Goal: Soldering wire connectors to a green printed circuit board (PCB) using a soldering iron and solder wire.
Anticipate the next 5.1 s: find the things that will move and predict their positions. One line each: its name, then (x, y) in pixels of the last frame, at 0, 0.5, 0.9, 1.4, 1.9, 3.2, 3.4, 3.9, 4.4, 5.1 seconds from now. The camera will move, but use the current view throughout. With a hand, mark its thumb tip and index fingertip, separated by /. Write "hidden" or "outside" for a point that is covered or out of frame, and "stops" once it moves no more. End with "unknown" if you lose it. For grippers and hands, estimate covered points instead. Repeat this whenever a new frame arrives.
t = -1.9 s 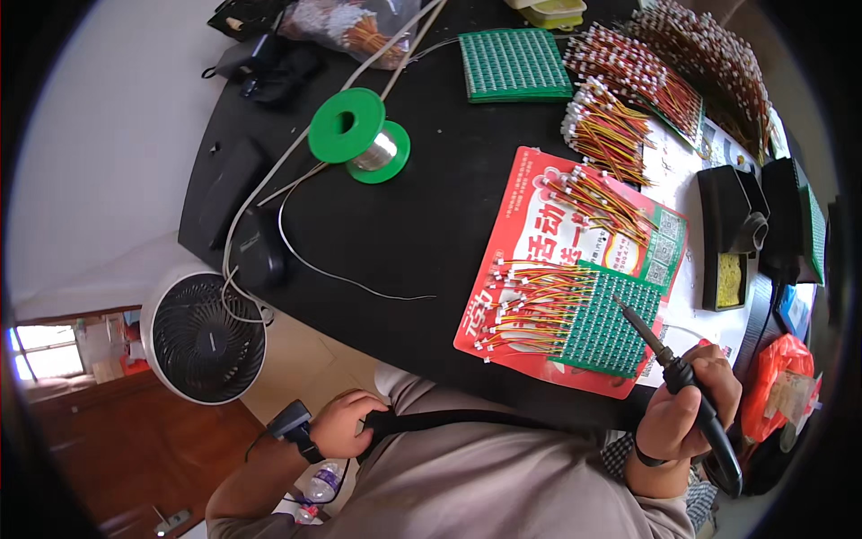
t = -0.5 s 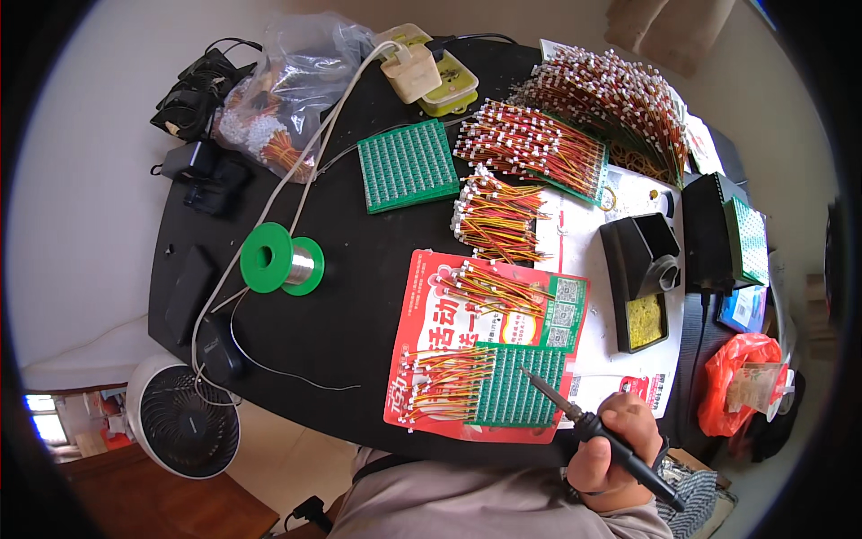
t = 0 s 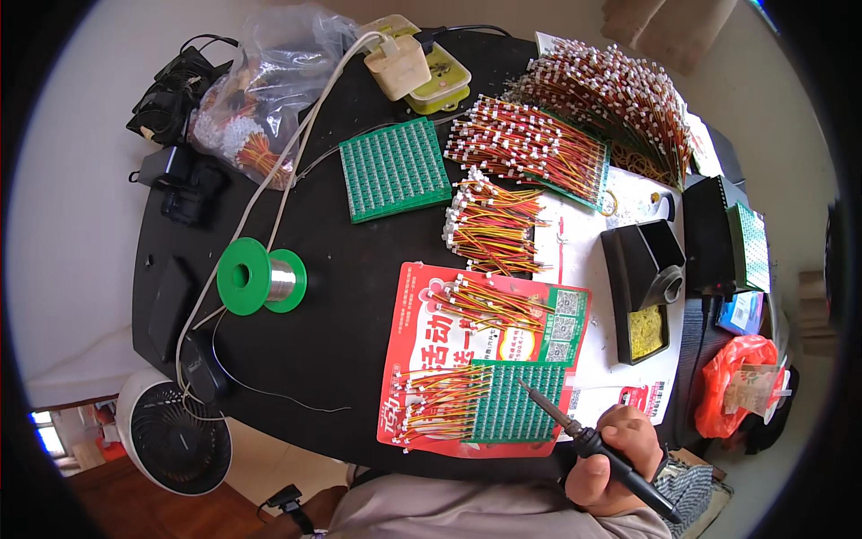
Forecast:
black soldering iron: (593, 445) (602, 445) (609, 436) (624, 434) (647, 428) (629, 447) (593, 438) (710, 370) (685, 348) (635, 445)
red and yellow wire connector: hidden hidden hidden hidden hidden (439, 367) (444, 396) (396, 329) (401, 354) (473, 439)
left hand: (355, 502)/(356, 493) (332, 453)/(330, 437) (186, 381)/(176, 358) (272, 344)/(256, 312) (413, 306)/(424, 292) (416, 357)/(419, 361) (434, 395)/(425, 383) (403, 355)/(403, 351) (411, 369)/(400, 360) (447, 427)/(456, 424)
right hand: (573, 459)/(608, 432) (586, 455)/(619, 433) (599, 439)/(623, 418) (619, 445)/(638, 414) (648, 442)/(662, 415) (633, 477)/(650, 426) (580, 459)/(606, 418) (692, 378)/(721, 363) (662, 354)/(682, 328) (636, 472)/(657, 422)

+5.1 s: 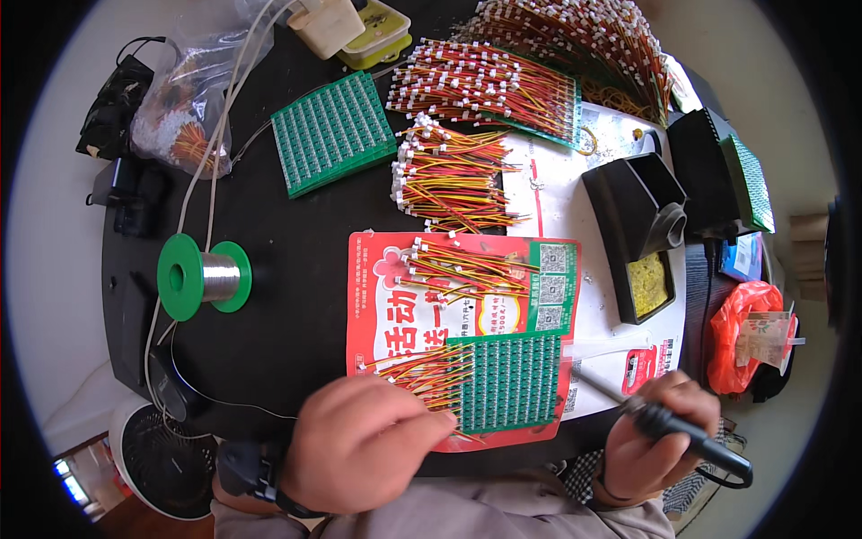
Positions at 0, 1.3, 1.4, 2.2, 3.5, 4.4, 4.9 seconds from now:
black soldering iron: (652, 420) (561, 441) (560, 441) (569, 442) (546, 443) stops
red and yellow wire connector: (458, 434) (461, 389) stops
left hand: (426, 424)/(435, 420) (443, 401)/(446, 396) (443, 401)/(445, 396) (433, 404)/(448, 390) (443, 412)/(456, 395) stops
right hand: (658, 453)/(674, 389) (544, 457)/(575, 425) (543, 456)/(574, 424) (566, 464)/(590, 423) (540, 457)/(570, 433) stops

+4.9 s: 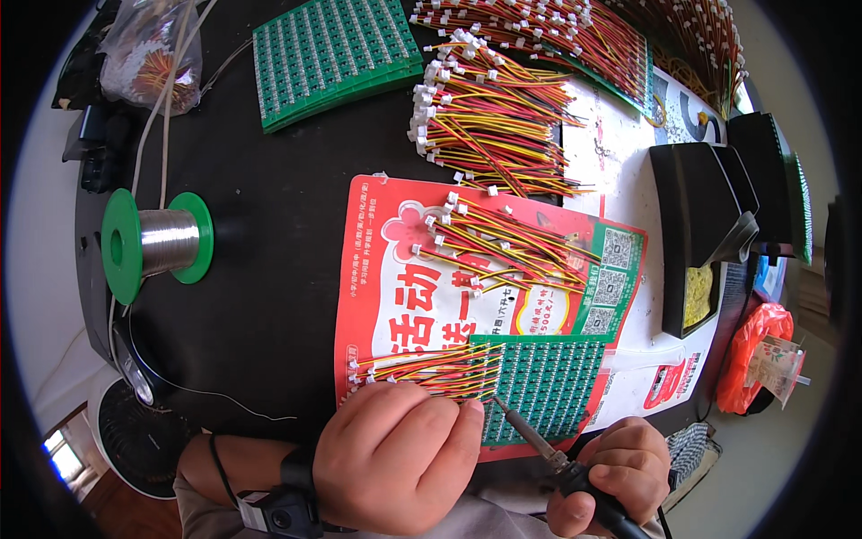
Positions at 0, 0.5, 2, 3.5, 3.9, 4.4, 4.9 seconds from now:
black soldering iron: (575, 480) (573, 480) (598, 482) (593, 487) (585, 480) (577, 482) (574, 478)
red and yellow wire connector: hidden hidden (478, 388) (491, 467) (480, 417) (478, 408) (478, 404)
left hand: (453, 423)/(469, 409) (456, 423)/(476, 405) (402, 392)/(440, 374) (457, 448)/(483, 452) (447, 424)/(464, 419) (440, 424)/(465, 413) (438, 428)/(464, 410)
right hand: (566, 499)/(604, 469) (570, 495)/(603, 469) (595, 504)/(624, 469) (589, 512)/(617, 474) (581, 502)/(608, 467) (560, 499)/(600, 471) (555, 499)/(595, 471)

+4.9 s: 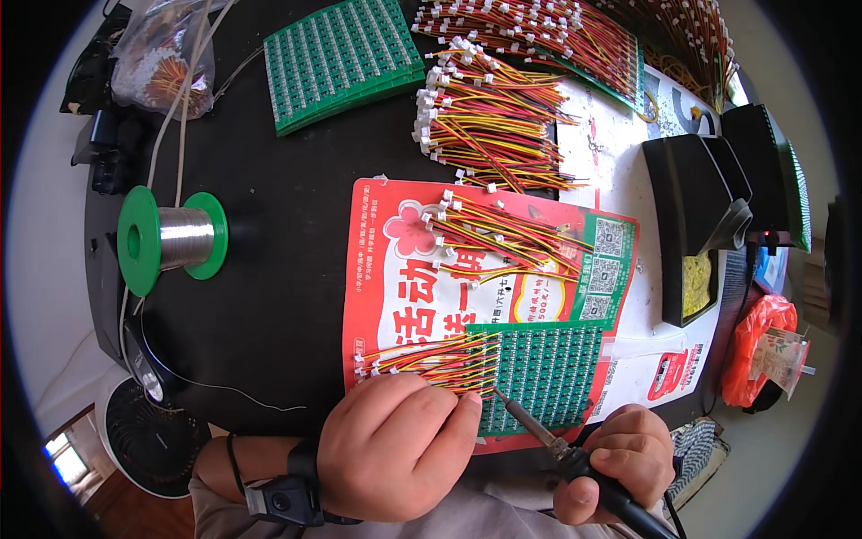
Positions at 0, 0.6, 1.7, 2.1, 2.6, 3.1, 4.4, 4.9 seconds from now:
left hand: (444, 419)/(469, 399) (457, 408)/(461, 400) (459, 409)/(457, 407) (454, 413)/(464, 406) (450, 414)/(468, 403) (454, 413)/(463, 404) (447, 413)/(464, 401) (457, 409)/(461, 399)
right hand: (560, 485)/(599, 458) (576, 490)/(607, 461) (562, 485)/(600, 457) (565, 484)/(601, 455) (570, 489)/(605, 457) (571, 481)/(602, 455) (564, 487)/(601, 455) (590, 490)/(618, 458)

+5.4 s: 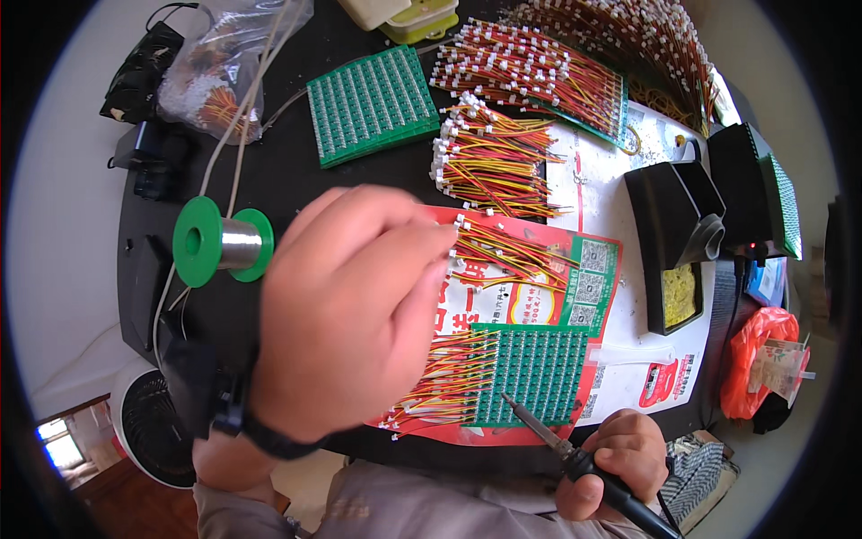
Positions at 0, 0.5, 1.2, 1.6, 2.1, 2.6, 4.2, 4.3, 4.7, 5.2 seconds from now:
black soldering iron: (582, 466) (585, 464) (581, 462) (584, 462) (584, 460) (579, 458) (566, 455) (565, 454) (573, 463) (567, 457)
red and yellow wire connector: hidden hidden hidden (470, 266) (450, 430) (489, 427) (482, 392) stops
left hand: (416, 264)/(440, 239) (472, 289)/(502, 252) (444, 280)/(461, 254) (431, 283)/(432, 279) (397, 388)/(433, 386) (450, 421)/(473, 413) (456, 415)/(476, 397) (456, 416)/(476, 397) (462, 417)/(479, 401) (466, 413)/(473, 407)
right hand: (576, 482)/(604, 459) (572, 474)/(603, 452) (570, 473)/(601, 453) (574, 472)/(602, 454) (569, 468)/(598, 448) (572, 470)/(597, 450) (546, 472)/(585, 450) (545, 471)/(585, 450) (557, 478)/(591, 457) (551, 472)/(586, 453)

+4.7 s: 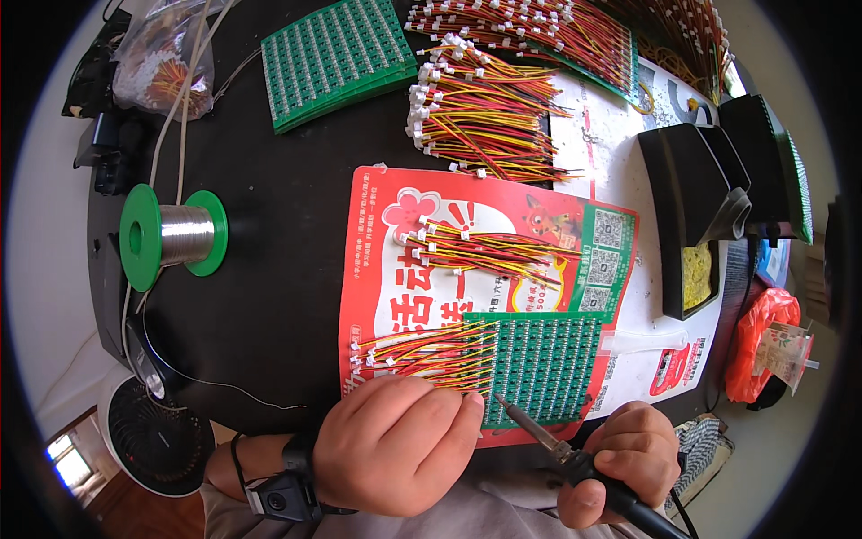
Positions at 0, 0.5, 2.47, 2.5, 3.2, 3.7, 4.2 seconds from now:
red and yellow wire connector: hidden hidden hidden hidden hidden (456, 276) (485, 293)
left hand: (453, 417)/(471, 401) (457, 412)/(465, 408) (454, 413)/(468, 403) (452, 415)/(469, 405) (438, 281)/(435, 276) (407, 307)/(409, 309) (427, 305)/(452, 291)
right hand: (565, 486)/(600, 458) (558, 480)/(595, 454) (581, 490)/(610, 458) (581, 490)/(610, 457) (582, 481)/(607, 455) stops

